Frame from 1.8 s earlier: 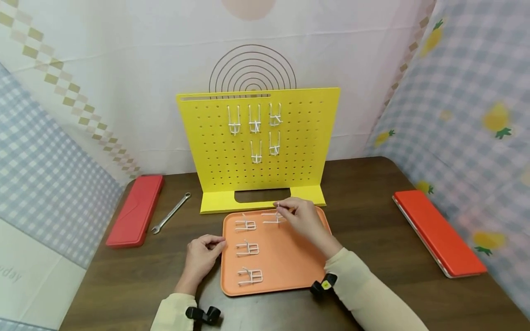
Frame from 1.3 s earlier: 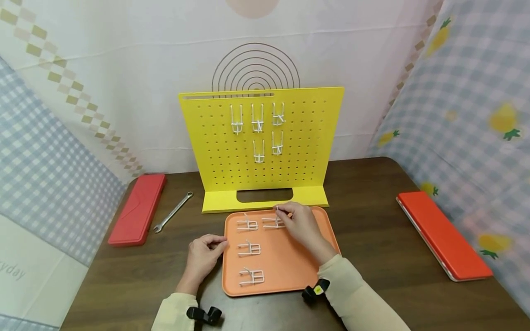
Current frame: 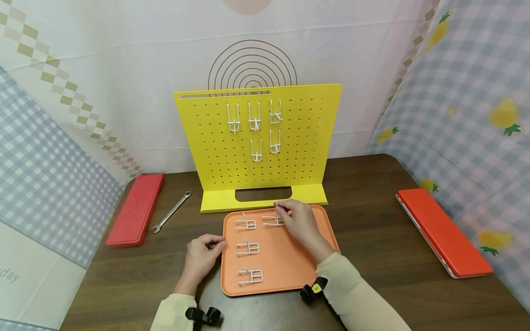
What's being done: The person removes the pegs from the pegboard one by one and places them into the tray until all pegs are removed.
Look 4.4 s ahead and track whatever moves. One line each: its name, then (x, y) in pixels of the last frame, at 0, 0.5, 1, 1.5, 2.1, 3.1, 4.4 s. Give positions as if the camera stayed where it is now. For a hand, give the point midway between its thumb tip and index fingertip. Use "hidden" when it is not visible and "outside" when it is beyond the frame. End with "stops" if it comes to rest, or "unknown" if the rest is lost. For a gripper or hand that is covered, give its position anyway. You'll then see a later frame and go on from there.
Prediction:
white wire peg hook: (275, 113) (275, 113) (275, 113) (275, 113) (275, 113) (275, 114) (292, 199)
right hand: (277, 206) (277, 205) (278, 203) (290, 168) (284, 125) (280, 119) (305, 200)

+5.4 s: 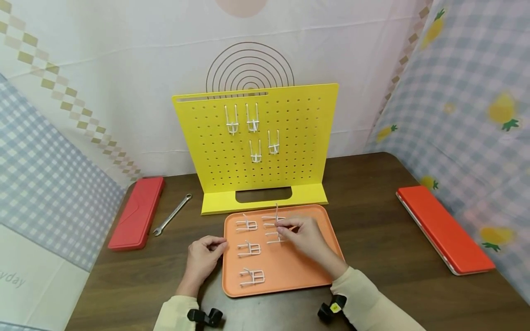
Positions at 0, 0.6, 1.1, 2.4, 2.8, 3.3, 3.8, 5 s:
right hand: (278, 226) (279, 230) (280, 231) (279, 234) (279, 234) (283, 211) (282, 156) (275, 151)

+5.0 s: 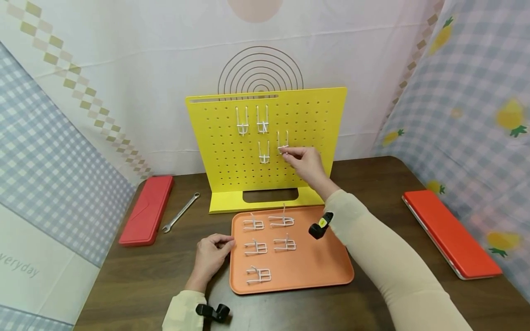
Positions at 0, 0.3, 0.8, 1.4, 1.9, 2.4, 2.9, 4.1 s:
white wire peg hook: (283, 144) (287, 145) (317, 189) (318, 213) (295, 237) (291, 263) (292, 267) (291, 269)
right hand: (283, 152) (290, 154) (320, 189) (325, 201) (300, 224) (290, 253) (291, 259) (291, 263)

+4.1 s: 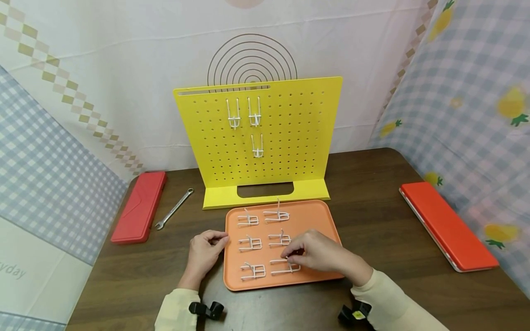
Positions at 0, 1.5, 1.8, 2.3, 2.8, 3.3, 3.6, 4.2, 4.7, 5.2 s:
right hand: (286, 260) (288, 259) (287, 261) (288, 260) (289, 254) (276, 182) (262, 137) (255, 125) (254, 124) (255, 121)

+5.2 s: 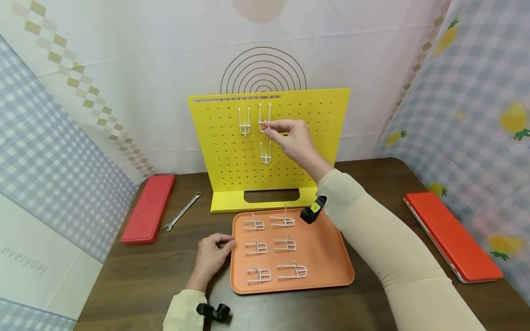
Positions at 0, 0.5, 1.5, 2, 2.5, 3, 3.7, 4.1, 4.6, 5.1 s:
white wire peg hook: (265, 120) (297, 156) (314, 217) stops
right hand: (266, 128) (306, 162) (321, 205) stops

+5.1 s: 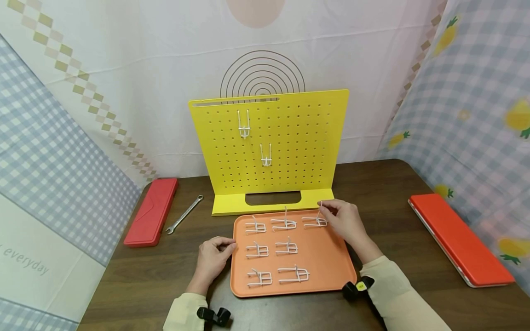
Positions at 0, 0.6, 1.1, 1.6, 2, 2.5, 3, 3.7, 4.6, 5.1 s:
white wire peg hook: (244, 127) (244, 127) (244, 127) (244, 127) (244, 127) (244, 124) (244, 124) (258, 146) (309, 212) (313, 223)
right hand: (321, 205) (321, 204) (316, 183) (263, 145) (241, 131) (239, 130) (239, 128) (261, 149) (314, 210) (321, 208)

